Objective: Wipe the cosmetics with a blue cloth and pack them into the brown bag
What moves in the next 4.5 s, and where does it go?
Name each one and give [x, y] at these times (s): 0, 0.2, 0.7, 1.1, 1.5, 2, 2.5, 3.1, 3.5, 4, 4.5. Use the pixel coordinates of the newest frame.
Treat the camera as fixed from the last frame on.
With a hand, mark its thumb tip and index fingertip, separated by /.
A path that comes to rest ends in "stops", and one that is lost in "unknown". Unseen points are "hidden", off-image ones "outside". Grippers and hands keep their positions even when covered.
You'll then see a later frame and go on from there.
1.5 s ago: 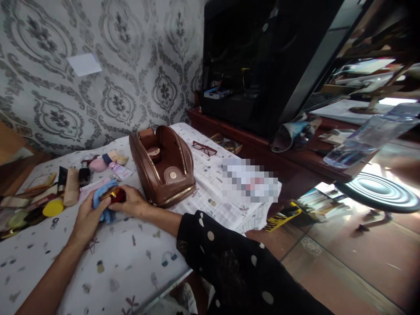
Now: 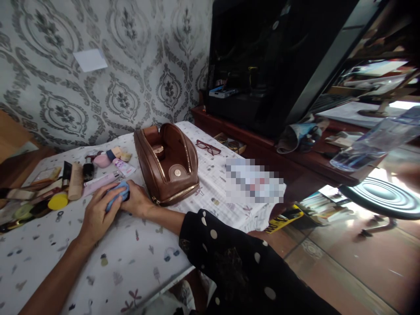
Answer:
blue cloth: [118, 194] [115, 197] [108, 202] [105, 204] [106, 200] [102, 200] [107, 198] [102, 201] [104, 204] [103, 203] [105, 207]
red jar with gold lid: [125, 194] [123, 198] [118, 199] [116, 199] [118, 193] [114, 200] [122, 189] [109, 199] [106, 196] [109, 193] [118, 188]
left hand: [120, 198]/[126, 191] [120, 196]/[123, 189] [109, 190]/[111, 192] [104, 188]/[106, 191] [102, 186]/[108, 191] [99, 187]/[99, 197] [109, 188]/[113, 187] [99, 186]/[106, 194] [91, 183]/[111, 186] [97, 187]/[115, 186] [105, 187]/[117, 183]
right hand: [114, 206]/[119, 192] [113, 208]/[116, 188] [112, 213]/[112, 180] [108, 214]/[110, 186] [102, 203]/[109, 188] [98, 216]/[107, 197] [100, 195]/[118, 186] [102, 198]/[110, 188] [103, 198]/[115, 187] [103, 200]/[117, 186] [114, 198]/[118, 181]

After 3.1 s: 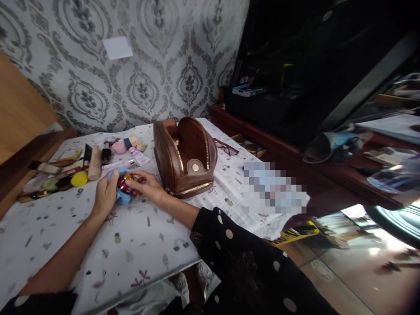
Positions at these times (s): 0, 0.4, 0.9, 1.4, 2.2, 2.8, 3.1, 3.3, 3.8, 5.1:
blue cloth: [120, 185] [122, 188] [121, 187] [123, 190] [123, 168] [162, 145] [155, 153] [154, 152] [154, 154] [156, 151]
red jar with gold lid: [127, 184] [126, 180] [130, 177] [137, 174] [136, 152] [185, 128] [180, 146] [178, 148] [176, 150] hidden
left hand: [119, 170]/[124, 179] [113, 166]/[129, 172] [118, 170]/[132, 172] [125, 171]/[134, 169] [110, 140]/[124, 141] [154, 152]/[167, 140] [148, 157]/[160, 151] [147, 159]/[160, 151] [148, 161]/[160, 151] [151, 161]/[162, 147]
right hand: [122, 181]/[128, 173] [123, 181]/[133, 173] [122, 183]/[134, 173] [131, 184]/[136, 168] [128, 163]/[128, 139] [178, 132]/[184, 119] [179, 152]/[181, 144] [177, 155]/[180, 146] [174, 156]/[176, 149] [173, 153]/[178, 148]

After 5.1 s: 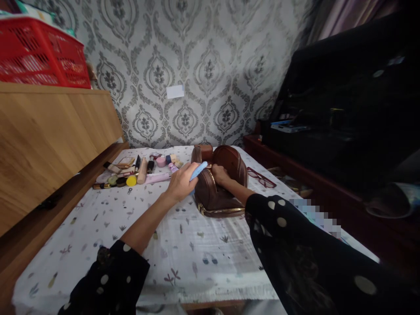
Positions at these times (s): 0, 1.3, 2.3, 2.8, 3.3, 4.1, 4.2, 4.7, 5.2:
blue cloth: [198, 170] [204, 163] [197, 171] [196, 170] [180, 178] [162, 186] [162, 187] [162, 187] [160, 169]
left hand: [193, 177]/[203, 168] [196, 176]/[201, 168] [192, 179]/[201, 166] [192, 178]/[200, 165] [180, 187]/[185, 182] [156, 185]/[160, 179] [157, 185]/[160, 180] [157, 185]/[161, 181] [156, 167]/[158, 161]
right hand: [207, 174]/[212, 171] [193, 177]/[184, 170] [204, 170]/[208, 168] [209, 157]/[211, 156] [179, 188]/[173, 183] [173, 187]/[171, 185] stops

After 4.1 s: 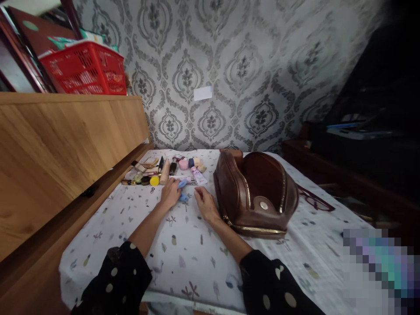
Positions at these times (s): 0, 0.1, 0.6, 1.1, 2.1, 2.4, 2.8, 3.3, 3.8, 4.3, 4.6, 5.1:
blue cloth: [183, 190] [183, 190] [184, 191] [183, 172] [183, 162] [183, 160] [182, 158] [177, 165] [179, 167] [177, 167] [174, 174] [182, 174]
dark red bottle with white cap: [176, 160] [176, 160] [176, 160] hidden hidden hidden hidden [180, 169] [181, 171] [182, 172] [185, 175] [187, 176]
left hand: [178, 188]/[182, 183] [178, 188]/[182, 184] [179, 188]/[182, 184] [179, 169]/[181, 164] unknown

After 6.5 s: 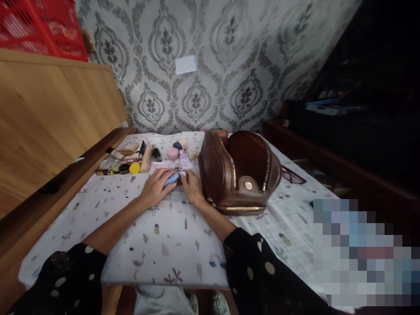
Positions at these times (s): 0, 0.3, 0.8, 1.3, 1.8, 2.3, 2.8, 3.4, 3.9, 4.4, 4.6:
blue cloth: [171, 179] [167, 167] [167, 177] [157, 181] [163, 188] [157, 189] [159, 191] [159, 196] [154, 190] stops
dark red bottle with white cap: [179, 179] [172, 179] [172, 182] [167, 186] [168, 187] [166, 194] [166, 197] [171, 186] [165, 179] [162, 179] [162, 181]
left hand: [175, 182]/[178, 173] [166, 169]/[169, 161] [166, 180]/[168, 174] [162, 176]/[157, 184] [169, 183]/[168, 185] [165, 176]/[162, 186] [166, 177]/[173, 181] [166, 183]/[172, 183] [157, 168]/[164, 175] [152, 166]/[156, 174] [152, 167]/[156, 174]
right hand: [182, 175]/[180, 171] [179, 175]/[179, 173] [178, 176]/[179, 175] [175, 177]/[177, 177] [171, 180]/[171, 175] [169, 180]/[171, 179] [168, 183]/[167, 178] [180, 171]/[176, 166] [176, 173]/[178, 170] [168, 182]/[166, 172] [168, 183]/[165, 174]

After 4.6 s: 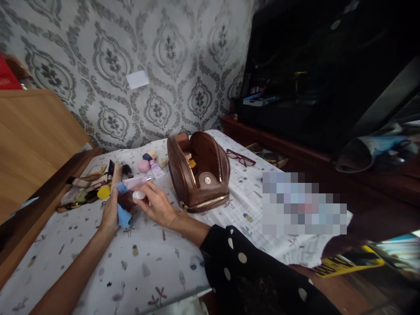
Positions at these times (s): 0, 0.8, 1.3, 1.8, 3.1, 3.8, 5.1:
blue cloth: [123, 211] [123, 212] [122, 212] [120, 212] [188, 144] [171, 143] hidden
dark red bottle with white cap: [130, 199] [129, 199] [128, 202] [126, 202] [193, 137] hidden hidden
right hand: [133, 199]/[129, 191] [132, 201]/[129, 194] [130, 206]/[128, 199] [129, 204]/[126, 198] [194, 139]/[194, 136] [192, 139]/[188, 140] [191, 140]/[191, 140]

